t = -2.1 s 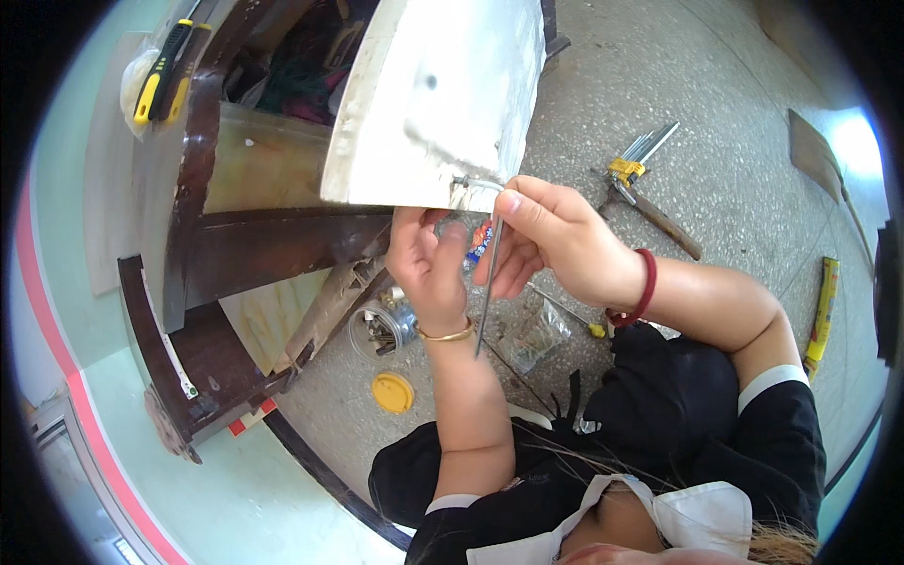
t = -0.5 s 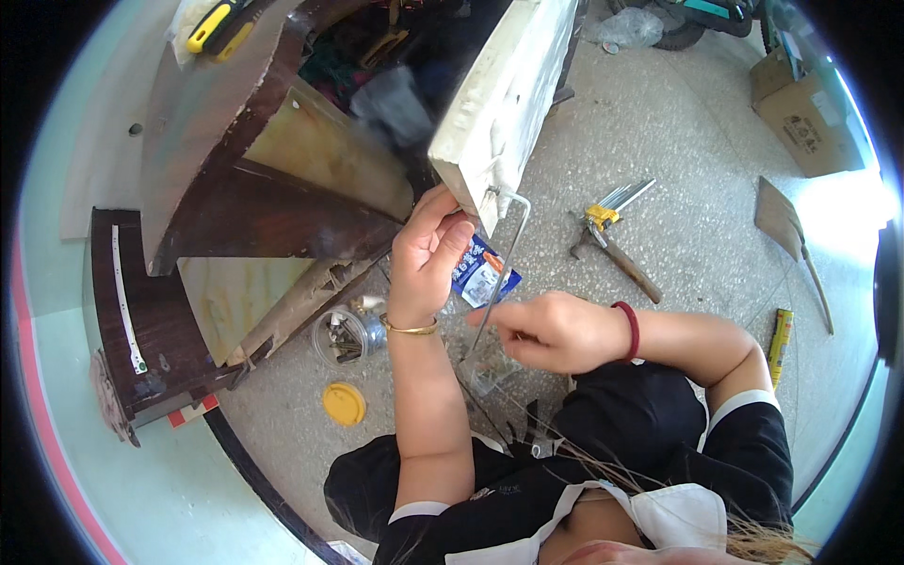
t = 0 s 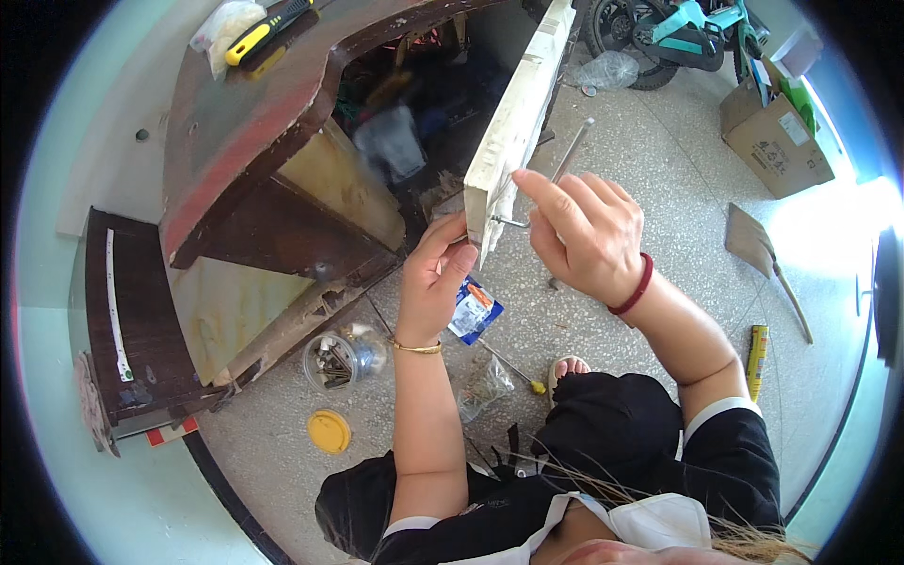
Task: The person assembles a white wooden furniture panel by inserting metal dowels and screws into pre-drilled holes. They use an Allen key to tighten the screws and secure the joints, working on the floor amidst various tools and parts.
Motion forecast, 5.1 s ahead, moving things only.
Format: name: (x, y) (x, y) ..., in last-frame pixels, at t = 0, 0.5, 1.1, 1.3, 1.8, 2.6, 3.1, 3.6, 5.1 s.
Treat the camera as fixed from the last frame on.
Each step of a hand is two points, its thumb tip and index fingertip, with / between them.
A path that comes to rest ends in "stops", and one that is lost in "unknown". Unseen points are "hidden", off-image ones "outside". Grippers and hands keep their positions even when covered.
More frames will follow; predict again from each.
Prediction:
long silver Allen key: (562, 167) (535, 205) (560, 213) (573, 149) (526, 314) (518, 318) (553, 208) hidden (530, 270)
left hand: (474, 249)/(474, 214) (474, 248)/(473, 211) (480, 247)/(482, 207) (494, 240)/(485, 201) (489, 236)/(486, 205) (487, 235)/(486, 205) (491, 233)/(488, 202) (492, 234)/(490, 204) (498, 236)/(488, 205)
right hand: (548, 210)/(520, 171) (548, 208)/(532, 184) (548, 236)/(520, 202) (563, 184)/(548, 152) (530, 303)/(494, 279) (520, 310)/(488, 292) (554, 196)/(543, 191) (551, 244)/(520, 222) (525, 300)/(510, 292)

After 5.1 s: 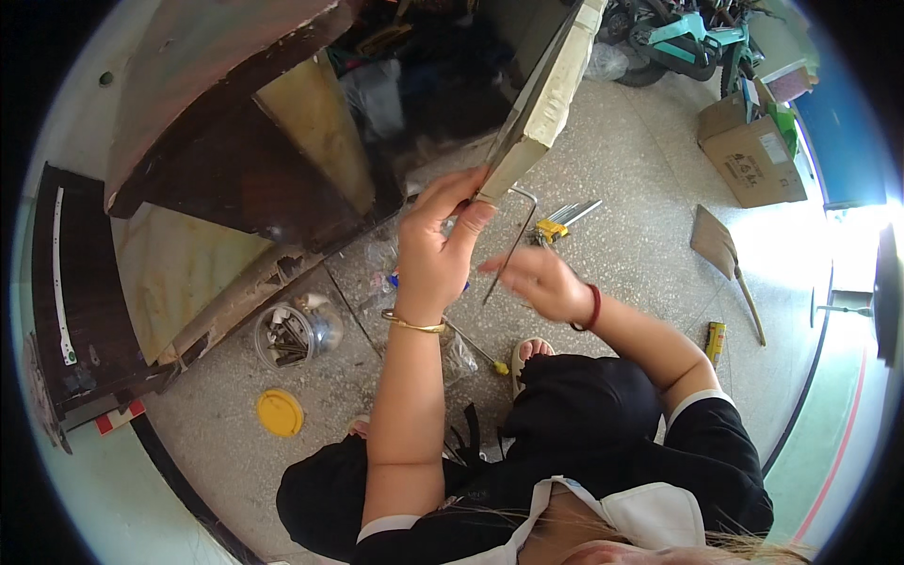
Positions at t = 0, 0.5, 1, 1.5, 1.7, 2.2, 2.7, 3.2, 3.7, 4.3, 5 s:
white wooden cabinet door: (548, 96) (536, 101) (442, 174) (421, 182) (413, 182) (449, 199) (601, 158) (611, 181) (597, 145) (597, 136) (581, 137)
long silver Allen key: (514, 246) (588, 123) hidden hidden hidden hidden hidden hidden hidden hidden hidden
left hand: (491, 205)/(482, 170) (483, 208)/(475, 173) (426, 182)/(425, 151) (404, 155)/(410, 126) (395, 140)/(404, 114) (422, 182)/(447, 163) (573, 267)/(578, 252) (413, 293)/(424, 262) (240, 396)/(241, 374) (261, 397)/(264, 384) (262, 400)/(260, 389)
right hand: (507, 277)/(491, 268) (543, 180)/(539, 163) (477, 158)/(481, 135) (439, 140)/(439, 125) (406, 116)/(412, 113) (467, 151)/(478, 147) (640, 218)/(620, 199) (694, 193)/(686, 188) (710, 189)/(721, 171) (739, 150)/(731, 136) (727, 206)/(719, 203)

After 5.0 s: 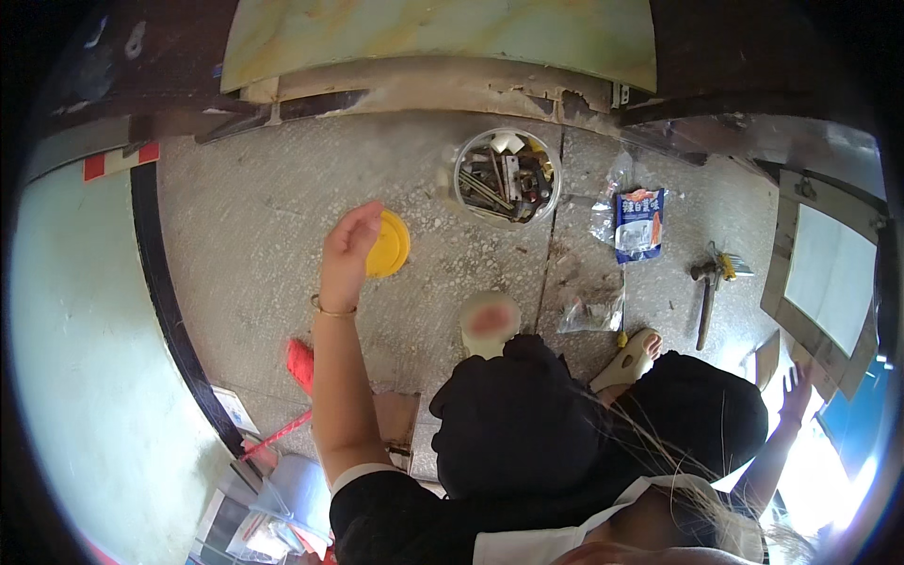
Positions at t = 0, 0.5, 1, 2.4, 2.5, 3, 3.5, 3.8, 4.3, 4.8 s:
small brass hardware piece: hidden hidden hidden hidden hidden hidden hidden (614, 178) (584, 284) (580, 295)
left hand: (378, 223)/(378, 205) (475, 177)/(490, 157) (509, 222)/(517, 190) (516, 242)/(513, 219) (518, 246)/(514, 222) (512, 239)/(513, 223) (571, 269)/(578, 258) (601, 201)/(601, 189) (578, 284)/(575, 278) (576, 301)/(575, 300)
right hand: (812, 368)/(807, 358) (750, 333)/(753, 302) (662, 309)/(661, 270) (565, 272)/(560, 233) (551, 268)/(544, 229) (598, 276)/(605, 267) (605, 217)/(626, 194) (630, 236)/(643, 222) (597, 292)/(596, 283) (589, 294)/(587, 294)

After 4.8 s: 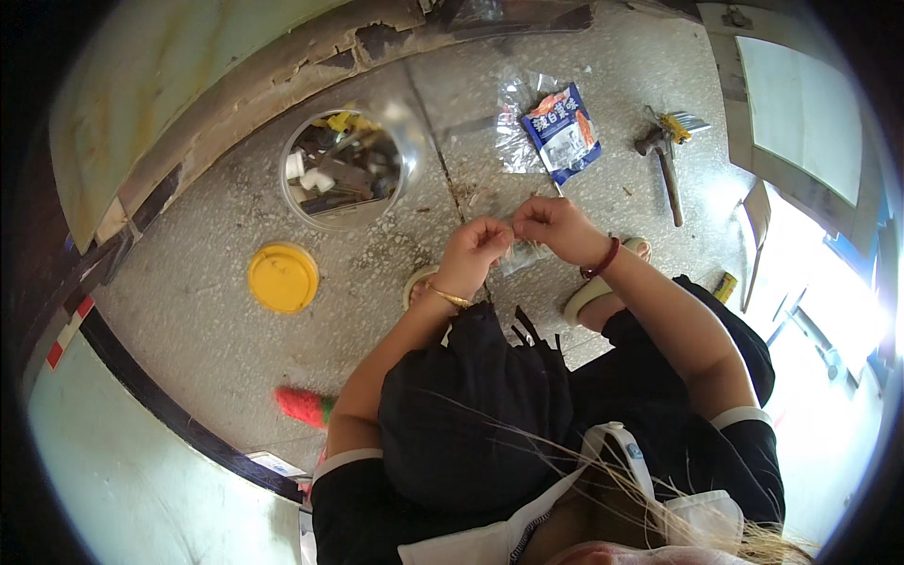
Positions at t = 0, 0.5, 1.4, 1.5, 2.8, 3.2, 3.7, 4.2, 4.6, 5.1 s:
white wooden cabinet door: (798, 113) (798, 113) (798, 113) (798, 113) (798, 113) (798, 113) (798, 113) (762, 54) outside outside
small brass hardware piece: (510, 229) (509, 225) (516, 228) (515, 229) (543, 214) (726, 325) (803, 259) (773, 237) (791, 151) (801, 76)
left hand: (509, 238)/(509, 235) (505, 227)/(507, 229) (511, 224)/(506, 236) (511, 226)/(505, 237) (533, 238)/(533, 233) (721, 337)/(714, 318) (803, 287)/(797, 280) (796, 222)/(794, 185) (782, 116)/(792, 93) (787, 99)/(808, 73)
right hand: (519, 225)/(518, 225) (512, 229)/(514, 231) (520, 230)/(518, 227) (520, 231)/(519, 227) (558, 240)/(558, 234) (737, 333)/(739, 313) (801, 254)/(803, 255) (776, 253)/(768, 248) (792, 164)/(788, 159) (801, 83)/(798, 91)

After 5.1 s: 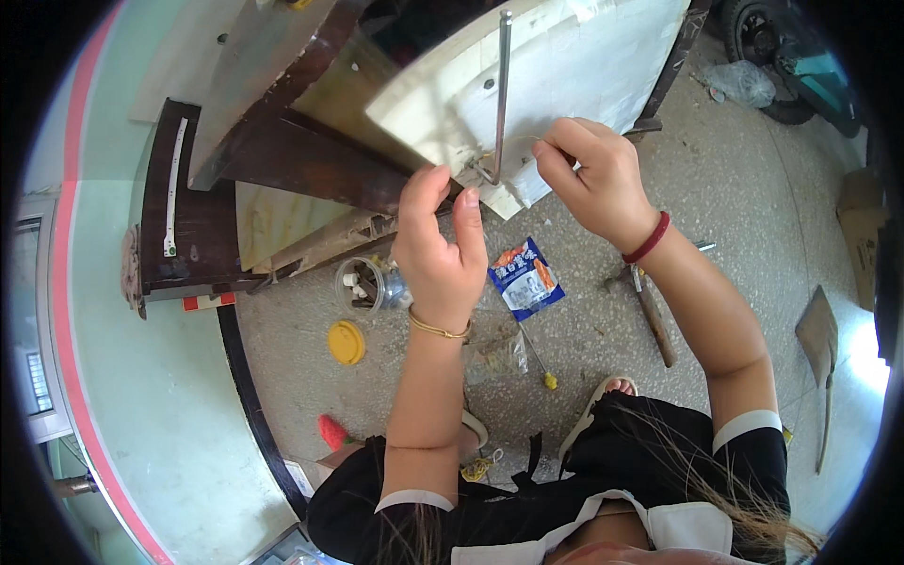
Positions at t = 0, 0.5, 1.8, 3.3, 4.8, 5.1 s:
white wooden cabinet door: (544, 78) (543, 71) (543, 74) (570, 75) (551, 83) (551, 75)
small brass hardware piece: (541, 141) (484, 163) (467, 162) hidden (488, 142) (479, 148)
left hand: (466, 196)/(434, 169) (465, 178)/(459, 167) (457, 163)/(432, 143) (469, 176)/(466, 166) (482, 143)/(433, 145) (468, 160)/(432, 155)
right hand: (541, 150)/(559, 157) (507, 164)/(526, 165) (469, 182)/(463, 195) (493, 161)/(485, 162) (497, 149)/(496, 138) (507, 150)/(487, 133)

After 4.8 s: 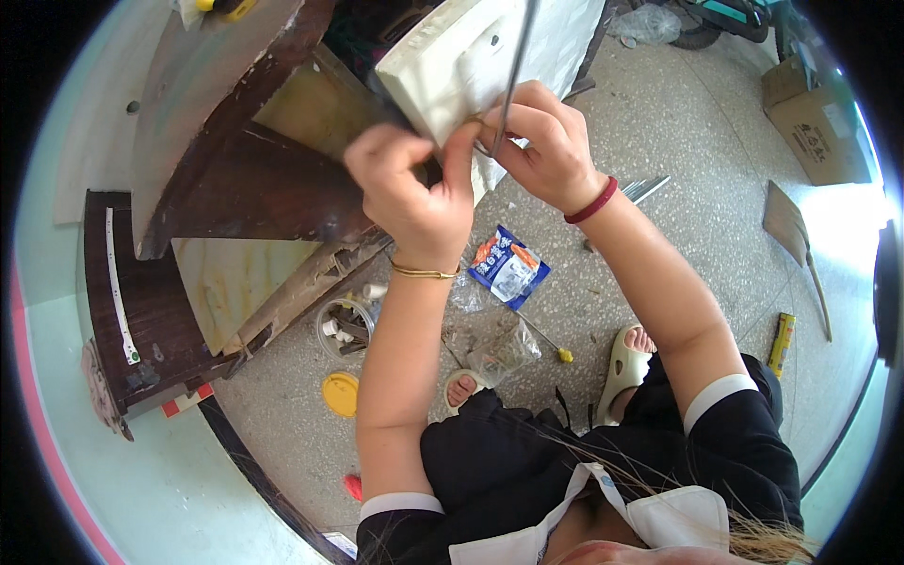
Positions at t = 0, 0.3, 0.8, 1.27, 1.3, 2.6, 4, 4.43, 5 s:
white wooden cabinet door: (494, 64) (499, 55) (505, 57) (504, 61) (508, 59) (498, 70) (447, 75) (440, 113) (463, 93)
hex key set in yellow holder: (640, 191) (640, 191) (640, 191) (640, 191) (640, 191) (640, 191) (642, 196) (624, 228) (638, 252)
left hand: (471, 127)/(424, 137) (457, 149)/(422, 150) (451, 157)/(437, 125) (451, 159)/(476, 121) (451, 158)/(477, 122) (431, 125)/(417, 121) (415, 122)/(369, 91) (399, 131)/(384, 106) (453, 144)/(423, 143)
right hand: (480, 132)/(484, 118) (492, 130)/(475, 115) (484, 149)/(481, 134) (467, 150)/(453, 163) (469, 150)/(456, 163) (534, 236)/(536, 232) (616, 216)/(605, 202) (609, 247)/(590, 231) (556, 118)/(539, 94)

